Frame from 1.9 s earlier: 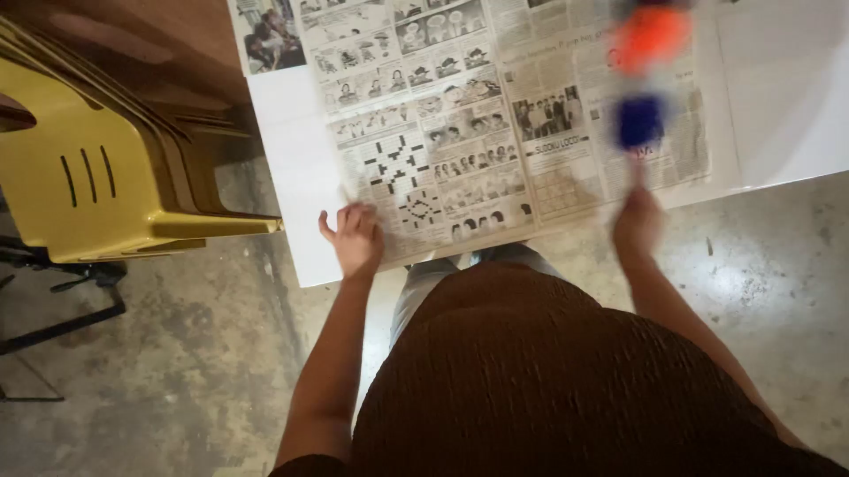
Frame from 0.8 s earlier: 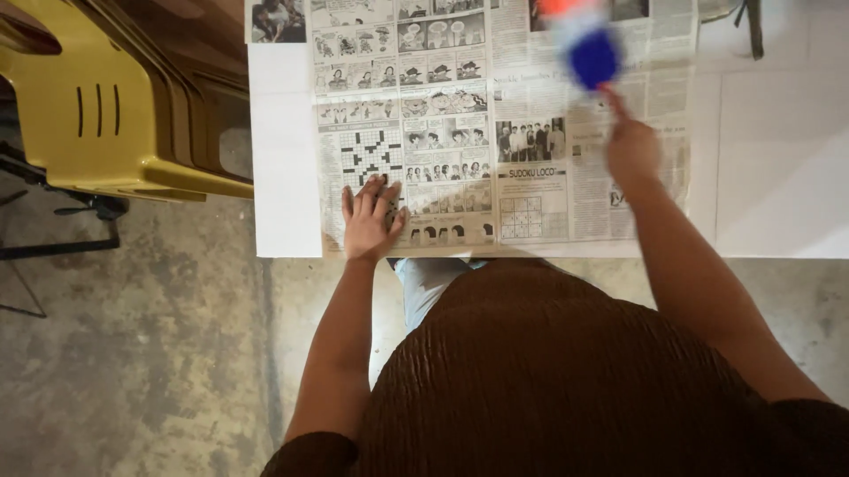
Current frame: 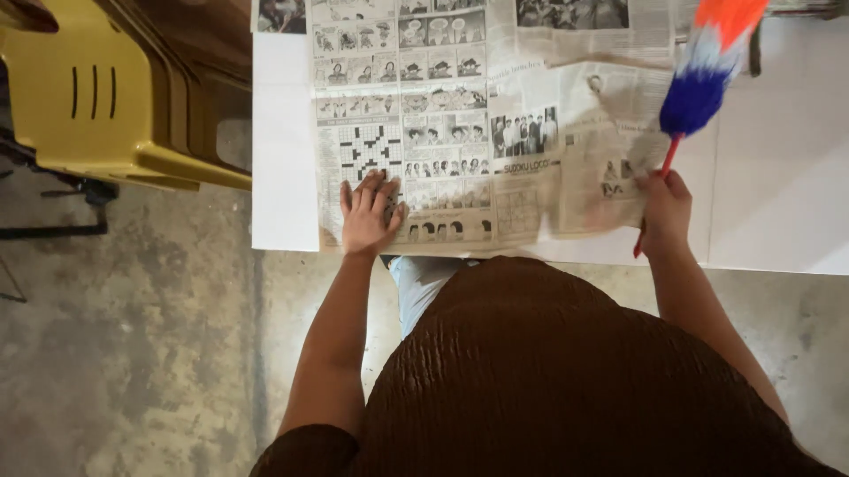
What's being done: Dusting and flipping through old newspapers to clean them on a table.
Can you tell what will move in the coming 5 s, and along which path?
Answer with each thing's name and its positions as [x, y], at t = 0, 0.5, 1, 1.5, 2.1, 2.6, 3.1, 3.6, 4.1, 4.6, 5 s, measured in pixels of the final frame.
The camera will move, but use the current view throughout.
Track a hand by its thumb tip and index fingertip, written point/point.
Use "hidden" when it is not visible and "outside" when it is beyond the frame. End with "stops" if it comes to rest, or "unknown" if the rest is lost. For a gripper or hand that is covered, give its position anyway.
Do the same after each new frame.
multicolored duster with red handle: [708, 58] [427, 65] [496, 52] [462, 107] [490, 61] [384, 125] [383, 85] [468, 26] [436, 64] [362, 156] [413, 84]
newspaper headlined "Marcos orders PNP cleansing": [488, 90] [430, 103] [430, 93] [404, 87] [425, 87] [431, 84] [421, 81] [418, 77] [413, 77] [409, 89] [403, 83]
left hand: [403, 207]/[393, 180] [396, 207]/[381, 177] [376, 221]/[345, 184] [271, 149]/[252, 143] [326, 196]/[293, 190] [323, 200]/[283, 191] [322, 201]/[317, 184] [326, 205]/[288, 182] [319, 200]/[298, 180] [309, 183]/[290, 175] [325, 210]/[318, 189]
right hand: [647, 183]/[644, 171] [457, 204]/[469, 197] [520, 137]/[516, 159] [492, 205]/[493, 179] [527, 157]/[521, 130] [470, 162]/[449, 144] [457, 166]/[435, 147] [499, 124]/[492, 100] [497, 149]/[483, 120] [443, 219]/[428, 202] [458, 177]/[451, 155]

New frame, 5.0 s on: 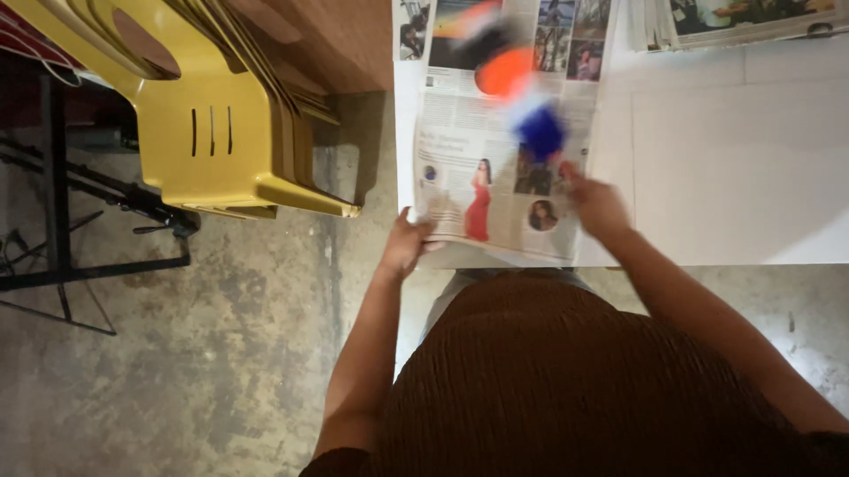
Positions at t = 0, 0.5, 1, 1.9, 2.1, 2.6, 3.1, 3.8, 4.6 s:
multicolored duster with red handle: [524, 103] [566, 44] [578, 113] [690, 112] [697, 116] [713, 113] [700, 126] [735, 125] outside
newspaper headlined "Marcos orders PNP cleansing": [511, 103] [541, 124] [552, 120] [518, 102] [517, 101] outside outside outside [473, 38]
newspaper headlined "PH secures P15.9 B for climate agenda": [749, 19] [749, 19] [749, 19] [749, 19] [749, 19] [749, 19] [749, 19] [749, 19] outside
left hand: [432, 226]/[420, 207] [446, 237]/[457, 238] [468, 118]/[485, 108] [567, 186]/[584, 170] [551, 173]/[546, 175] [445, 7]/outside [390, 72]/[388, 47] [447, 24]/outside [651, 69]/[658, 66]
right hand: [569, 192]/[559, 170] [633, 134]/[613, 100] [627, 201]/[616, 193] [704, 213]/[702, 198] [709, 215]/[706, 200] [716, 214]/[716, 198] [704, 220]/[708, 209] [720, 218]/[727, 208] [806, 210]/[810, 193]

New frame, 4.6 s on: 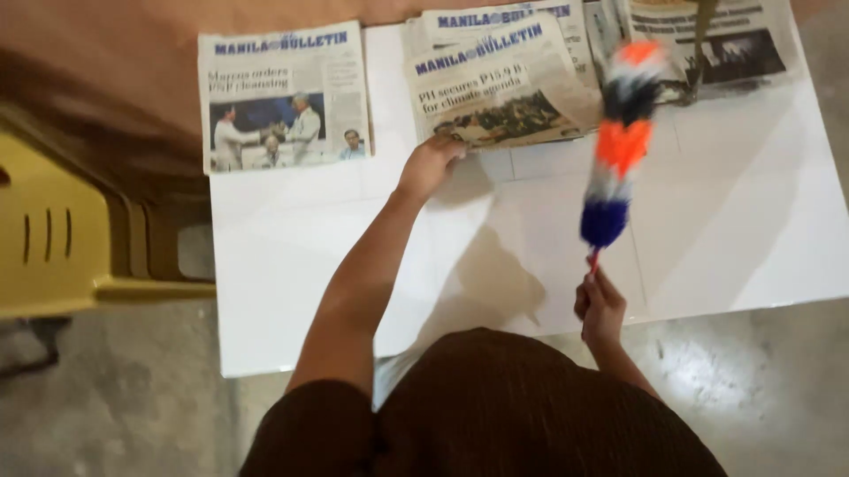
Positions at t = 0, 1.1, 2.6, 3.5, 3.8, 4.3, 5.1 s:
multicolored duster with red handle: [613, 183] [460, 151] [473, 177] [471, 196] [492, 199] [564, 226] [380, 261]
newspaper headlined "PH secures P15.9 B for climate agenda": [501, 82] [305, 254] [359, 235] [367, 237] [360, 244] [370, 276] [390, 217]
left hand: [460, 156]/[464, 154] [330, 334]/[329, 326] [332, 309]/[317, 278] [329, 304]/[316, 289] [320, 311]/[315, 314] [292, 273]/[287, 264] [364, 320]/[365, 289]
right hand: [592, 276]/[596, 260] [475, 270]/[462, 263] [464, 271]/[486, 252] [465, 293]/[480, 271] [461, 289]/[480, 272] [499, 276]/[516, 260] [445, 329]/[425, 305]

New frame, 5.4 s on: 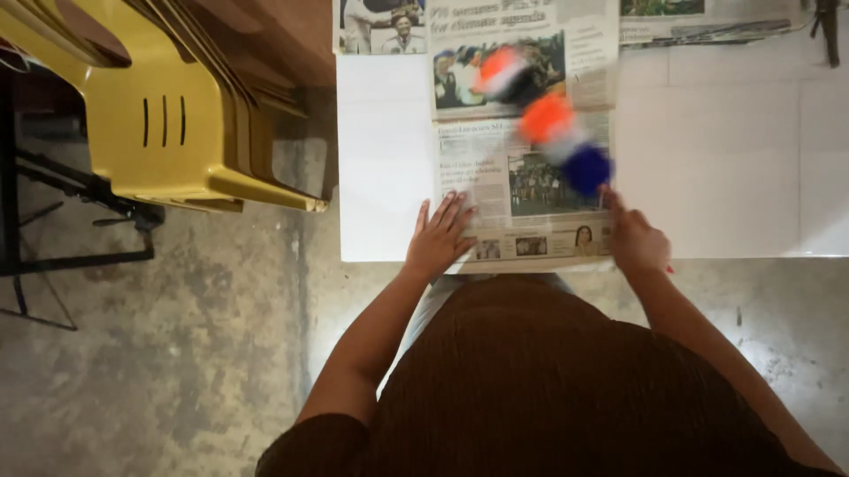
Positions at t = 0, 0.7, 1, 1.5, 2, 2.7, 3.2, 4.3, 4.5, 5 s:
multicolored duster with red handle: [566, 143] [640, 172] [461, 144] [614, 62] [642, 51] [645, 42] [585, 39] [527, 106] [468, 223] [497, 86]
newspaper headlined "PH secures P15.9 B for climate agenda": [524, 117] [518, 106] [518, 106] [510, 115] [508, 115] [487, 122] [444, 144] [538, 75] [539, 84] [514, 106]
left hand: [478, 242]/[475, 208] [479, 258]/[467, 201] [475, 265]/[492, 240] [473, 254]/[478, 246] [464, 243]/[458, 237] [541, 250]/[546, 237] [350, 238]/[354, 219] [427, 244]/[414, 240] [429, 250]/[417, 245] [441, 288]/[433, 269]
right hand: [618, 224]/[607, 189] [644, 265]/[652, 236] [534, 218]/[512, 188] [632, 165]/[641, 140] [615, 165]/[616, 164] [597, 169]/[606, 162] [562, 166]/[585, 168] [587, 188]/[588, 181] [562, 237]/[568, 235] [553, 155]/[559, 159]

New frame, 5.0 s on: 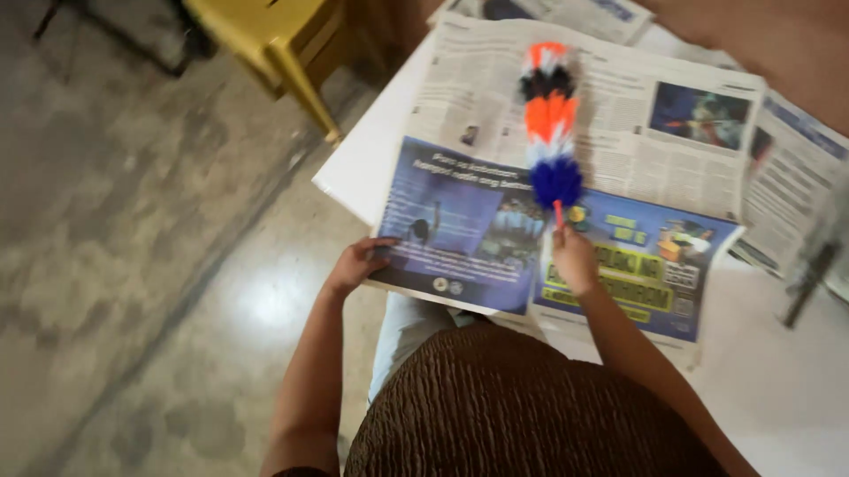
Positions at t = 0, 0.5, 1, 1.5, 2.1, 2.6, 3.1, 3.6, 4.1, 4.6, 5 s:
multicolored duster with red handle: [553, 150] [410, 185] [446, 203] [666, 209] [433, 174] [674, 161] [547, 190] [486, 223] [758, 259] [617, 138] [726, 207]
newspaper headlined "PH secures P15.9 B for climate agenda": [554, 172] [537, 171] [515, 184] [505, 156] [507, 163] [497, 162] [506, 166] [503, 158] stops
left hand: [388, 266]/[394, 246] [400, 271]/[398, 253] [390, 257]/[389, 232] [345, 211]/[349, 185] [352, 213]/[355, 190] [333, 210]/[343, 184] [351, 200]/[352, 191] [348, 198]/[349, 190] stops
right hand: [553, 234]/[556, 243] [478, 241]/[479, 241] [492, 272]/[500, 274] [613, 282]/[611, 299] [464, 257]/[464, 239] [637, 231]/[651, 215] [566, 288]/[574, 280] [528, 300]/[530, 290] [670, 318]/[694, 301] [614, 242]/[619, 212] [653, 289]/[670, 275]

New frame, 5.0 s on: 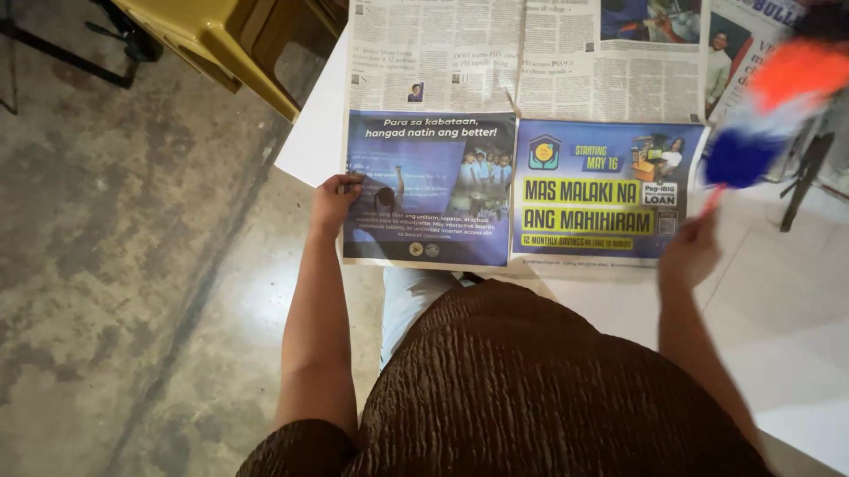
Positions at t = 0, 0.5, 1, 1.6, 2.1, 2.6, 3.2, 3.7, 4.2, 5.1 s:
multicolored duster with red handle: [767, 119] [561, 134] [713, 114] [661, 66] [671, 63] [645, 72] [579, 151] [464, 151] [595, 37] [352, 133]
newspaper headlined "PH secures P15.9 B for climate agenda": [517, 115] [515, 109] [510, 107] [488, 131] [488, 127] [471, 130] [480, 130] [499, 133] [505, 130] [485, 118]
left hand: [359, 190]/[359, 182] [365, 185]/[362, 176] [376, 194]/[351, 169] [542, 242]/[546, 194] [534, 237]/[532, 234] [423, 180]/[441, 160] [299, 185]/[301, 190] [330, 195]/[310, 183] [329, 195]/[323, 190] [311, 170]/[310, 185]
right hand: [698, 219]/[713, 202] [595, 221]/[607, 217] [675, 224]/[673, 220] [606, 224]/[612, 223] [547, 217]/[585, 245] [550, 210]/[582, 227] [562, 242]/[579, 249] [526, 222]/[528, 220] [590, 121]/[603, 104] [429, 198]/[417, 190]

